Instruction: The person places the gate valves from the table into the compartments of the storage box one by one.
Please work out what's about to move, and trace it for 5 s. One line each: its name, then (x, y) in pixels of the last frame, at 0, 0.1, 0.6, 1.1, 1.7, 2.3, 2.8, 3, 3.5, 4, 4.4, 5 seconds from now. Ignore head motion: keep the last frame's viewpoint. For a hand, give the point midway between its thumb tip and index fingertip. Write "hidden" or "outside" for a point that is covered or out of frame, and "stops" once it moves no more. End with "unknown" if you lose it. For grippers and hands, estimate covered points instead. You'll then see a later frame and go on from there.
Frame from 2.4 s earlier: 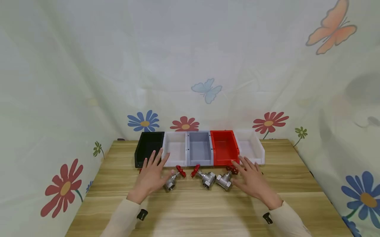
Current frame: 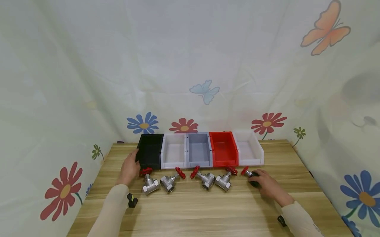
black gate valve with red handwheel: (251, 175) (251, 175) (251, 175) (252, 176) (251, 171) (251, 159) (250, 152) (250, 151) (249, 147) (248, 148) (245, 148) (244, 150)
right hand: (250, 181) (250, 181) (249, 180) (247, 181) (247, 177) (245, 167) (243, 158) (243, 157) (242, 153) (241, 153) stops

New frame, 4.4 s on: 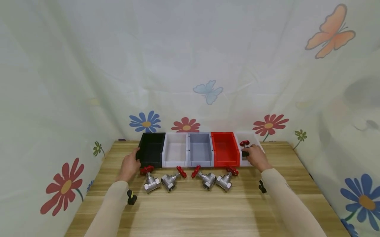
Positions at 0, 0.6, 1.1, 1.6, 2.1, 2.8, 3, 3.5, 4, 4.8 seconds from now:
right hand: (240, 152) (239, 152) (239, 153) (242, 150) (242, 152) (234, 159) (231, 161) (225, 166) (221, 175) (215, 180)

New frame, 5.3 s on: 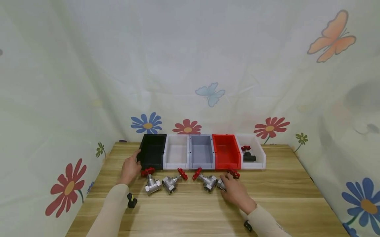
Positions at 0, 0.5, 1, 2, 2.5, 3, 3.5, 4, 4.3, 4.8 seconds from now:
silver gate valve with red handwheel: (227, 182) (228, 182) (230, 182) (232, 170) (231, 162) (232, 159) (230, 156) (229, 154) (228, 153) (226, 153)
right hand: (217, 181) (218, 182) (221, 181) (223, 172) (223, 165) (224, 161) (223, 157) (222, 155) stops

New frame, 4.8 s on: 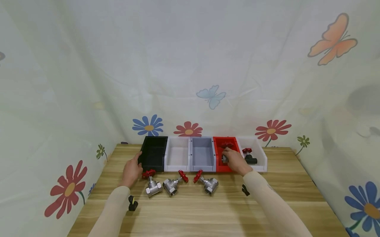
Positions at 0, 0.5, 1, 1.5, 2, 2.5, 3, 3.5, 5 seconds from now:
right hand: (221, 156) (220, 157) (219, 158) (219, 159) (217, 155) (217, 152) (218, 151) (217, 157) (206, 183)

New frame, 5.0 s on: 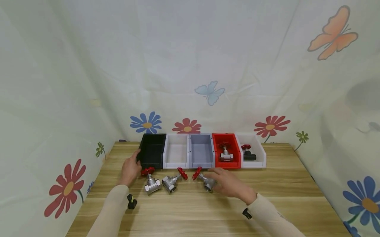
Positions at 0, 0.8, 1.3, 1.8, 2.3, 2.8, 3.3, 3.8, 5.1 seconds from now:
silver gate valve with red handwheel: (207, 180) (207, 180) (207, 180) (206, 180) (206, 180) (207, 182) (208, 178) (208, 172) (204, 155)
right hand: (205, 180) (205, 186) (203, 187) (202, 187) (202, 189) (203, 190) (203, 188) (202, 182) (195, 163)

